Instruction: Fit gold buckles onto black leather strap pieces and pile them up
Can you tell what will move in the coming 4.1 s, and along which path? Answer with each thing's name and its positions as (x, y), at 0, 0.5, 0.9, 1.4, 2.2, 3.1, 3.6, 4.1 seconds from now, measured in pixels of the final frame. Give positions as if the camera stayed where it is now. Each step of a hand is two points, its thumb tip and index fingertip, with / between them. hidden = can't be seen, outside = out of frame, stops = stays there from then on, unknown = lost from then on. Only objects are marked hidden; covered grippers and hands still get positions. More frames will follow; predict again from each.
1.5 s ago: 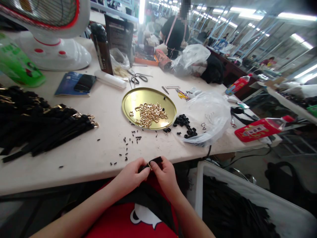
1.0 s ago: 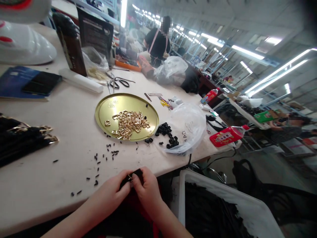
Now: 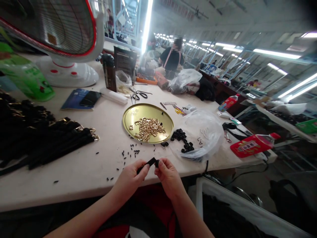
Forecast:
black leather strap with gold buckle: (148, 165) (149, 174) (151, 169) (148, 179) (144, 191) (147, 189) (141, 186) (120, 181)
small black keeper loop: (157, 163) (153, 172) (151, 169) hidden hidden hidden hidden hidden
left hand: (150, 166)/(150, 173) (153, 176)/(151, 180) (148, 169)/(144, 170) (147, 177)/(146, 180) (140, 198)/(140, 197) (141, 195)/(145, 194) (136, 191)/(138, 188) (121, 184)/(121, 181)
right hand: (160, 161)/(160, 164) (155, 173)/(155, 171) (157, 166)/(151, 169) (151, 177)/(149, 179) (148, 186)/(154, 182) (149, 187)/(149, 187) (147, 188)/(146, 184) (124, 176)/(124, 170)

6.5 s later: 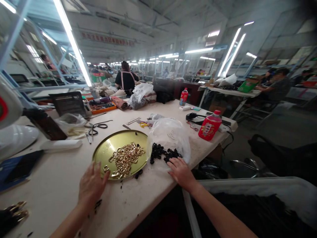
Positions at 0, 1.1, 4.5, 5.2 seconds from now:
bundle of black leather straps: hidden hidden (226, 225) (245, 220)
left hand: (111, 171)/(106, 164) (154, 170)/(157, 164) (227, 211)/(219, 200) (237, 224)/(230, 220)
right hand: (171, 169)/(168, 164) (182, 147)/(180, 146) outside (248, 231)/(243, 228)

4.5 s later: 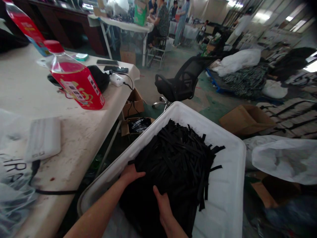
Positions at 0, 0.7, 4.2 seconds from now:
bundle of black leather straps: (146, 185) (153, 173) hidden
left hand: (144, 174)/(140, 165) (148, 186)/(146, 182) unknown

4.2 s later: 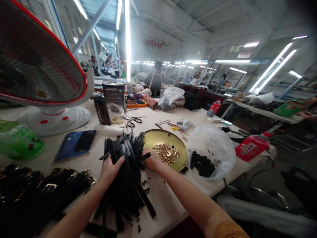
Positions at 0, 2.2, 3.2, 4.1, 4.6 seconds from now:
bundle of black leather straps: (127, 173) (135, 175) (132, 174) (141, 173) (145, 167)
black leather strap: hidden hidden hidden (113, 172) (137, 186)
right hand: (141, 154)/(140, 157) (151, 179)/(150, 169) (147, 207)/(140, 199) (161, 176)/(162, 165) (165, 178)/(165, 169)

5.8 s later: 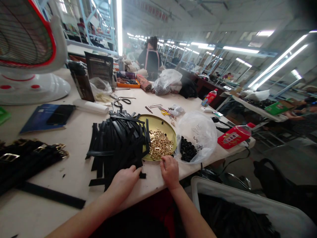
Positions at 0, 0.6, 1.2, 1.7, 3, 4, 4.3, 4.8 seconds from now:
black leather strap: (140, 175) (139, 179) (143, 183) (143, 188) (145, 175) (140, 171) (137, 173) (140, 171)
small black keeper loop: hidden (182, 156) (164, 169) (156, 176) hidden hidden hidden hidden
gold buckle: hidden hidden hidden hidden (161, 153) (144, 174) (140, 180) (152, 173)
left hand: (135, 175)/(141, 170) (144, 179)/(147, 174) (147, 187)/(152, 178) (147, 191)/(153, 184) (145, 178)/(143, 185) (143, 177)/(141, 179) (139, 181)/(137, 183) (140, 177)/(140, 183)
right hand: (163, 162)/(161, 159) (183, 158)/(180, 156) (166, 172)/(166, 170) (159, 175)/(158, 172) (161, 157)/(160, 158) (142, 175)/(143, 175) (144, 190)/(140, 186) (152, 173)/(154, 168)

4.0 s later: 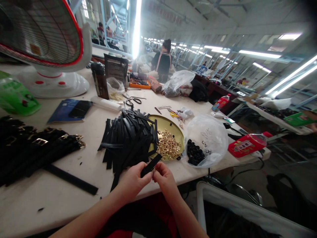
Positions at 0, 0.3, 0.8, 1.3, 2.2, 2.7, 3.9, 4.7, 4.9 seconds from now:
black leather strap: (150, 167) (146, 168) (150, 166) (150, 176) (156, 181) (156, 182) (159, 180) (157, 185) (159, 184)
gold buckle: (154, 170) (150, 174) (161, 170) (158, 170) (150, 182) (151, 183) (155, 183) (155, 190) (154, 184)
left hand: (152, 172)/(150, 175) (148, 175)/(146, 178) (150, 171)/(149, 178) (147, 179)/(148, 186) (154, 185)/(150, 191) (155, 188)/(147, 193) (157, 187)/(154, 195) (155, 188)/(151, 198) (156, 186)/(151, 195)
right hand: (151, 170)/(152, 171) (153, 184)/(150, 180) (161, 170)/(163, 166) (160, 171)/(159, 168) (156, 185)/(155, 186) (157, 184)/(155, 185) (158, 181)/(157, 185) (158, 185)/(158, 189) (157, 185)/(156, 187)

